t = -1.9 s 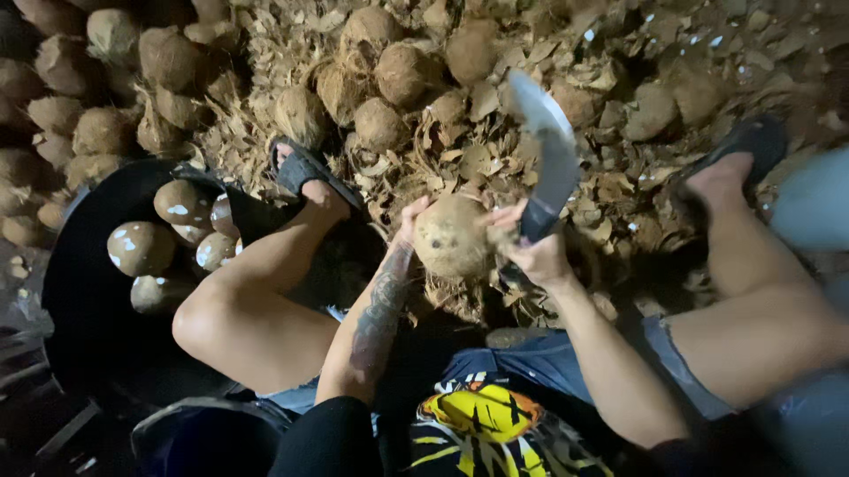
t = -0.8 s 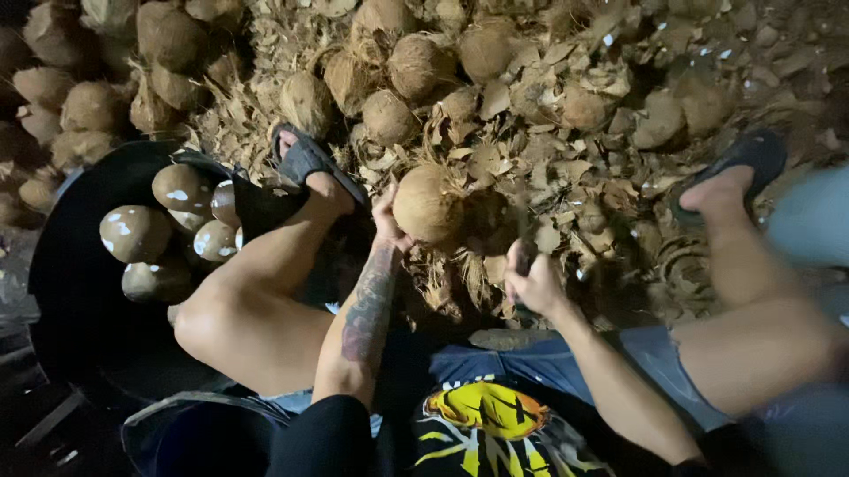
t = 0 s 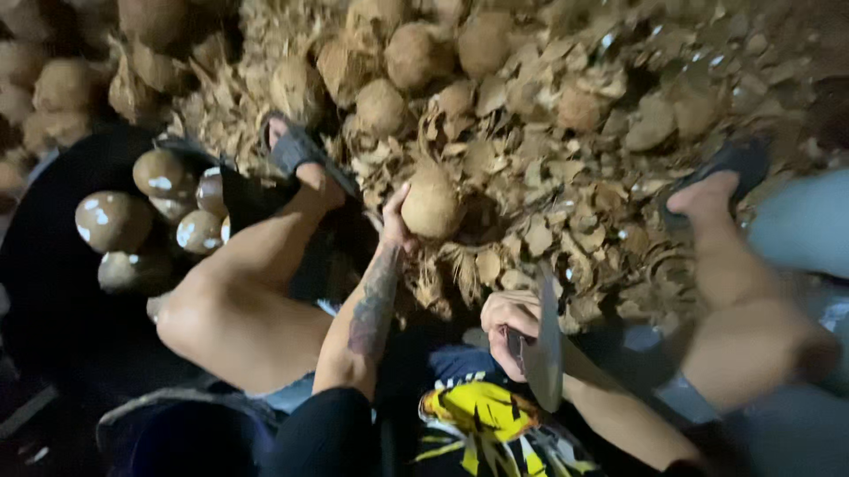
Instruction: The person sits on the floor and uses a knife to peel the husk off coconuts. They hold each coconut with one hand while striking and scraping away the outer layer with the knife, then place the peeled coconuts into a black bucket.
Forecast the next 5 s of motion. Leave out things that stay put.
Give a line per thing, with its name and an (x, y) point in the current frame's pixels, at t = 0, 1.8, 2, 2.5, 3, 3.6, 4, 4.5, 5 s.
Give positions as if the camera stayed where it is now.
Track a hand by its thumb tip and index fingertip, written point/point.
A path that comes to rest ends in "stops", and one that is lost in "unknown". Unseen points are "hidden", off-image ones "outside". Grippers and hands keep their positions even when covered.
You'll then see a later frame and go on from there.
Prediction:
curved knife: (544, 342) (545, 302) (470, 235) (517, 260) (553, 344) (499, 284) (580, 326) (567, 251) (521, 245)
left hand: (407, 185)/(429, 186) (420, 189)/(446, 197) (420, 187)/(446, 193) (407, 188)/(439, 192) (414, 174)/(424, 187) (383, 167)/(421, 178) (392, 178)/(424, 179) (394, 187)/(423, 181) (404, 199)/(431, 194)
right hand: (488, 320)/(509, 343) (515, 288)/(505, 282) (478, 288)/(484, 279) (520, 320)/(524, 324) (490, 318)/(494, 314) (489, 316)/(496, 338) (507, 323)/(509, 331) (503, 308)/(507, 323) (495, 306)/(507, 329)

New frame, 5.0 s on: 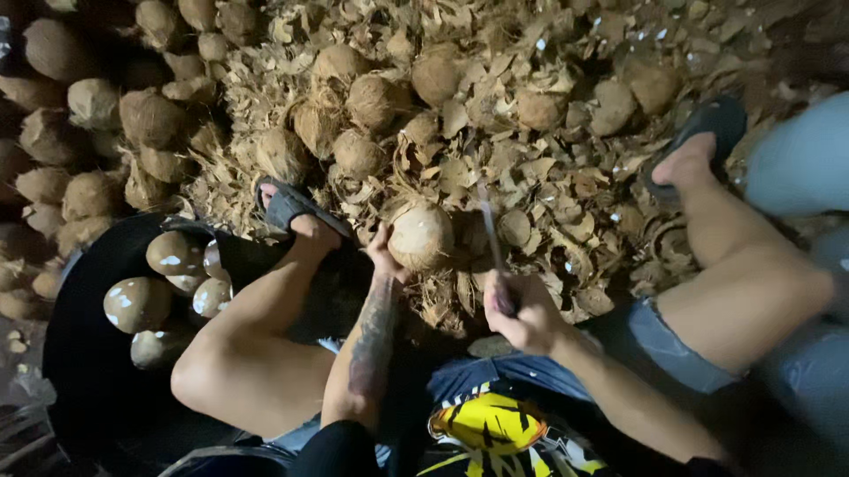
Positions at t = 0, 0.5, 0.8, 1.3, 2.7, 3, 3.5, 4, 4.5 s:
curved knife: (494, 245) (469, 268) (499, 229) (492, 244) (507, 252) (577, 295) (514, 235) (436, 275) (491, 243)
round brown coconut: (419, 236) (410, 226) (411, 231) (409, 235) (413, 222) (410, 224) (412, 223) (417, 224) (428, 220)
left hand: (383, 227)/(410, 216) (386, 222)/(405, 214) (382, 214)/(406, 213) (379, 219)/(407, 218) (375, 204)/(401, 198) (387, 208)/(404, 203) (384, 203)/(406, 201) (388, 206)/(413, 202) (379, 201)/(412, 200)
right hand: (481, 308)/(497, 329) (474, 310)/(489, 322) (488, 306)/(494, 316) (495, 309)/(504, 322) (503, 291)/(512, 310) (488, 302)/(493, 311) (495, 303)/(496, 303) (479, 341)/(488, 337) (499, 307)/(509, 324)

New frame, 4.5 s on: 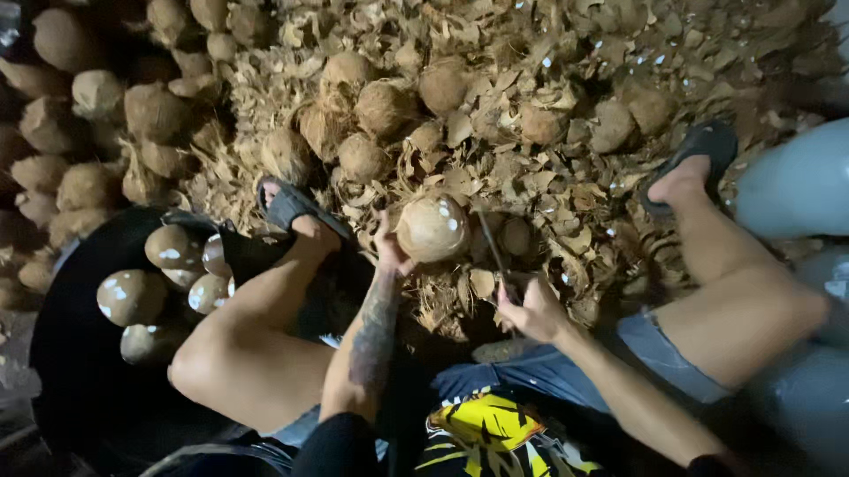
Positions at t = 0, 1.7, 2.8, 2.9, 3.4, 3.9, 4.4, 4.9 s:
curved knife: (495, 252) (461, 260) (464, 257) (461, 264) (554, 210) (497, 247) (487, 258) (496, 285)
round brown coconut: (432, 228) (414, 218) (414, 228) (412, 228) (407, 219) (413, 224) stops
left hand: (385, 207)/(417, 208) (379, 213)/(403, 207) stops
right hand: (500, 315)/(511, 332) (483, 305)/(496, 315) (476, 318)/(485, 328) (476, 325)/(488, 343) (484, 320)/(489, 319) (489, 305)/(499, 323) (493, 313)/(502, 333) (488, 315)/(495, 334)

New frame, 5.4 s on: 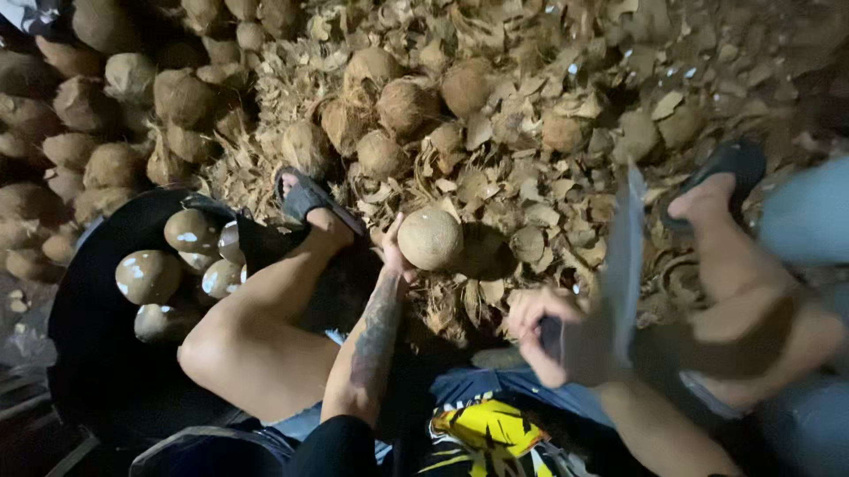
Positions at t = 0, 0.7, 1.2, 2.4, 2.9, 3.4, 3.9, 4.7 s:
curved knife: (613, 285) (474, 257) (573, 246) (494, 246) (473, 257) (462, 268) (526, 226) (484, 248)
round brown coconut: (430, 238) (431, 230) (421, 217) (440, 220) (442, 223) (442, 220) (437, 226) (431, 230)
left hand: (398, 211)/(427, 212) (406, 205)/(427, 207) (385, 207)/(414, 202) (423, 197)/(435, 184) (429, 203)/(443, 210) (431, 202)/(443, 210) (400, 199)/(427, 198) (399, 206)/(420, 204)
right hand: (509, 322)/(525, 334) (493, 329)/(504, 332) (512, 310)/(521, 315) (508, 312)/(522, 307) (509, 321)/(512, 298) (501, 320)/(502, 297) (523, 300)/(532, 309) (504, 298)/(510, 286)

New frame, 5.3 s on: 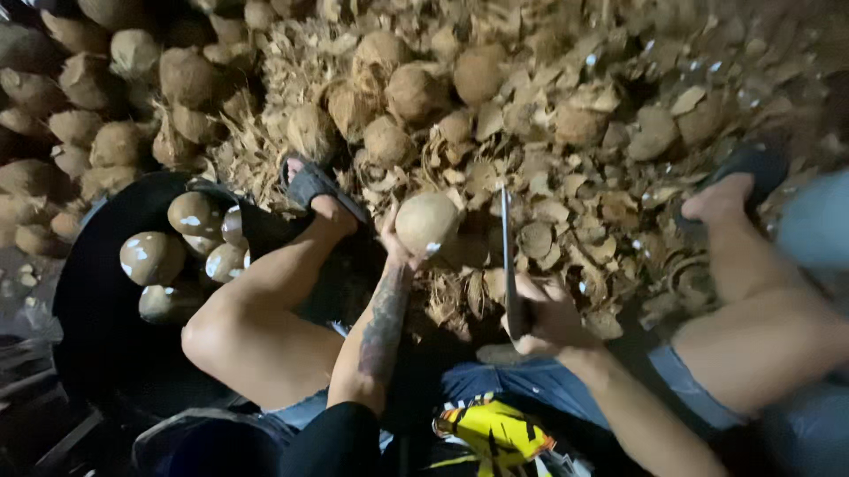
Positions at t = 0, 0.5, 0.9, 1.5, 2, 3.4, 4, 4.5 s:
curved knife: (509, 265) (474, 285) (466, 297) (559, 185) (558, 202) stops
round brown coconut: (427, 224) (428, 223) (446, 233) (438, 226) (432, 208) (229, 243) stops
left hand: (399, 211)/(416, 202) (394, 201)/(419, 193) (430, 197)/(444, 196) (413, 196)/(435, 196) (387, 186)/(422, 182) (155, 365)/(180, 362) (122, 250)/(142, 259) (298, 112)/(285, 126)
right hand: (500, 318)/(514, 302) (502, 324)/(497, 294) (509, 330)/(510, 302) (539, 228)/(551, 220) (448, 220)/(462, 190) (259, 260)/(210, 234) (497, 189)/(510, 189) (570, 276)/(583, 257)

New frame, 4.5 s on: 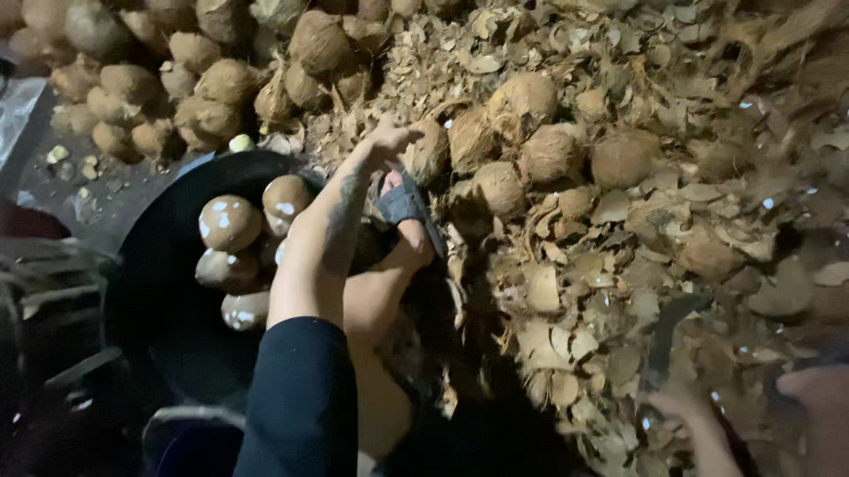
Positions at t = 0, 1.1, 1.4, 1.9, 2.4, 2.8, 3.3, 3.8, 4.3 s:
curved knife: (663, 338) (697, 359) (744, 342) outside (620, 425) (600, 408) (663, 346) hidden hidden
hairy brown coconut: (424, 150) (448, 165) (499, 176) (527, 287) (526, 288) (519, 291) (521, 281) (576, 314) (566, 331)
left hand: (433, 134)/(415, 145) (457, 149)/(430, 143) (439, 166)/(485, 157) (493, 260)/(519, 260) (488, 269)/(506, 256) (478, 273)/(496, 266) (475, 263)/(505, 253) (530, 266)/(556, 281) (574, 275)/(588, 286)
right hand: (629, 401)/(647, 385) (670, 359)/(675, 364) (668, 389)/(696, 377) outside (559, 442)/(560, 473) (560, 437)/(559, 464) (612, 377)/(636, 372) (654, 346)/(611, 365) (760, 359)/(669, 376)

